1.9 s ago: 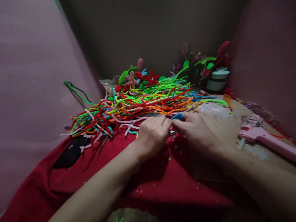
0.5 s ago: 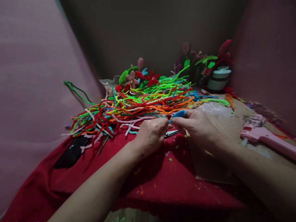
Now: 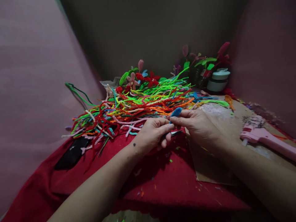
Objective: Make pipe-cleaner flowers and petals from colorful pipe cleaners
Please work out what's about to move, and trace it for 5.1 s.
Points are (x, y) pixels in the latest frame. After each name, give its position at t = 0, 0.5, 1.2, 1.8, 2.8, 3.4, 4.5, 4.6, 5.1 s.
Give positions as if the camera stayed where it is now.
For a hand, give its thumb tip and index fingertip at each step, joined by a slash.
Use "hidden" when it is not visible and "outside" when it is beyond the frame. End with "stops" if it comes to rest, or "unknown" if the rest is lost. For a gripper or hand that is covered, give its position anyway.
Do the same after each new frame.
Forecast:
small blue pipe-cleaner petal: (176, 113) (176, 115) (168, 104) (176, 108) (174, 111) (175, 112) (195, 112) (217, 118) hidden
bunch of blue pipe-cleaner petals: (194, 97) (194, 97) (194, 97) (194, 97) (194, 97) (192, 96) (196, 108) (194, 103) (194, 110)
left hand: (176, 126)/(173, 132) (178, 130)/(172, 137) (169, 118)/(166, 123) (173, 122)/(168, 130) (174, 125)/(169, 131) (174, 125)/(170, 131) (188, 122)/(187, 128) (193, 118)/(192, 120) (151, 107)/(151, 105)
right hand: (170, 119)/(172, 123) (173, 113)/(173, 116) (174, 117)/(171, 119) (202, 84)/(198, 82) (196, 95)/(193, 96) (198, 99)/(193, 98) (217, 98)/(205, 101) (204, 109)/(194, 114) (188, 119)/(180, 123)

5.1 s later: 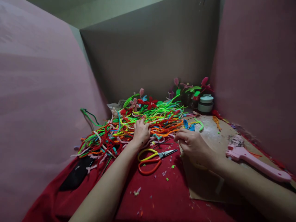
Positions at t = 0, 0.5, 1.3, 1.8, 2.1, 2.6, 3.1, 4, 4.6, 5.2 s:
long blue pipe cleaner: hidden hidden (160, 100) (159, 103) (150, 107) (188, 94) (196, 112) (187, 113) (188, 124) (184, 130)
red pipe cleaner: hidden hidden hidden (152, 123) (152, 112) (143, 119) (146, 113) stops
left hand: (150, 128)/(151, 125) (152, 132)/(152, 125) (151, 130)/(151, 128) (155, 127)/(156, 125) (157, 121)/(159, 119) (144, 125)/(144, 120) (171, 137)/(170, 144) (172, 133)/(174, 141) (172, 144)/(169, 150) (160, 147)/(161, 151)
right hand: (180, 139)/(174, 143) (155, 131)/(156, 128) (170, 104)/(170, 102) (164, 112)/(165, 109) (157, 117)/(158, 115) (169, 108)/(172, 108) (170, 120)/(173, 120) (176, 118)/(181, 121) (197, 109)/(198, 109) (205, 106)/(207, 106)

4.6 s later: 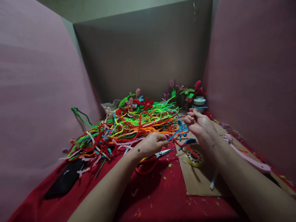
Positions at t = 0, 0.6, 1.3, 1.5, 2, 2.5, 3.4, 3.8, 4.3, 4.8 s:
long blue pipe cleaner: (185, 124) (181, 130) (173, 165) (166, 166) (163, 160) (157, 156) (178, 125) (179, 125) (191, 125) (197, 127)
left hand: (170, 143)/(167, 149) (158, 146)/(160, 150) (182, 142)/(185, 144) (177, 140)/(181, 145) (175, 140)/(178, 143) (167, 133)/(169, 136) (165, 136)/(169, 133) (170, 145)/(169, 144) (165, 137)/(164, 139) (164, 136)/(164, 139)
right hand: (192, 110)/(193, 109) (199, 107)/(202, 107) (183, 113)/(184, 114) (182, 116)/(180, 115) (183, 117)/(185, 112) (166, 128)/(164, 126) (183, 116)/(183, 114) (183, 115)/(182, 113) (166, 131)/(166, 135) (167, 135)/(166, 136)

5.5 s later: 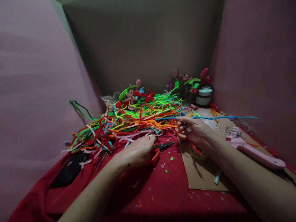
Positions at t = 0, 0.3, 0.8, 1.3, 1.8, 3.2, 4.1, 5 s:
long blue pipe cleaner: (206, 118) (217, 118) (219, 121) (218, 115) (222, 120) (220, 125) (229, 122) (188, 128)
red and yellow handled scissors: (156, 149) (157, 142) (157, 134) (158, 134) (159, 135) (160, 136) (160, 135) (154, 148)
left hand: (157, 151)/(156, 145) (153, 144)/(157, 139) (148, 139)/(154, 129) (148, 140)/(154, 131) (151, 143)/(157, 135) (152, 144)/(157, 136) (154, 143)/(160, 137) (145, 120)/(149, 123)
right hand: (177, 119)/(180, 122) (180, 116)/(182, 118) (174, 120)/(176, 125) (174, 123)/(175, 129) (173, 122)/(174, 124) (172, 126)/(172, 129) (175, 123)/(176, 125) (171, 126)/(167, 124)

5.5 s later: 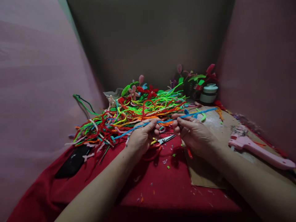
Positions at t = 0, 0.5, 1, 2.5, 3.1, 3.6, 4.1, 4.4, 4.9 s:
long blue pipe cleaner: (166, 121) (166, 128) (165, 131) (184, 157) (189, 160) (190, 165) (197, 158) (196, 158) (173, 155)
left hand: (159, 121)/(161, 121) (163, 125)/(164, 125) (166, 127)/(165, 128) (158, 120)/(155, 128) (166, 135)/(164, 136) (164, 137)/(164, 141) (159, 130)/(158, 135) (167, 130)/(166, 135) (155, 120)/(154, 120)
right hand: (176, 120)/(173, 118) (174, 120)/(171, 119) (172, 123)/(168, 121) (163, 137)/(160, 139) (164, 134)/(170, 142) (167, 138)/(170, 143) (166, 135)/(171, 139) (166, 135)/(170, 140) (168, 131)/(165, 134)

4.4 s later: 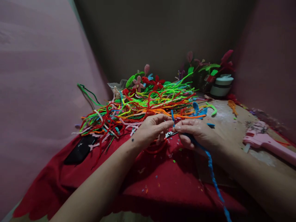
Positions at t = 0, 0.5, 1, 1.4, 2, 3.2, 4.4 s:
long blue pipe cleaner: (208, 154) (180, 149) (174, 122) (170, 127) (166, 121) (165, 118) (165, 121)
left hand: (175, 123)/(174, 127) (162, 112)/(160, 112) (179, 122)/(179, 123) (183, 131)/(175, 120) (175, 120)/(170, 122) (175, 118)/(170, 129) (176, 122)/(167, 128)
right hand: (174, 127)/(177, 133) (176, 124)/(173, 127) (182, 114)/(182, 113) (173, 123)/(174, 129) (176, 127)/(174, 128) (175, 131)/(177, 127) (171, 132)/(172, 134)

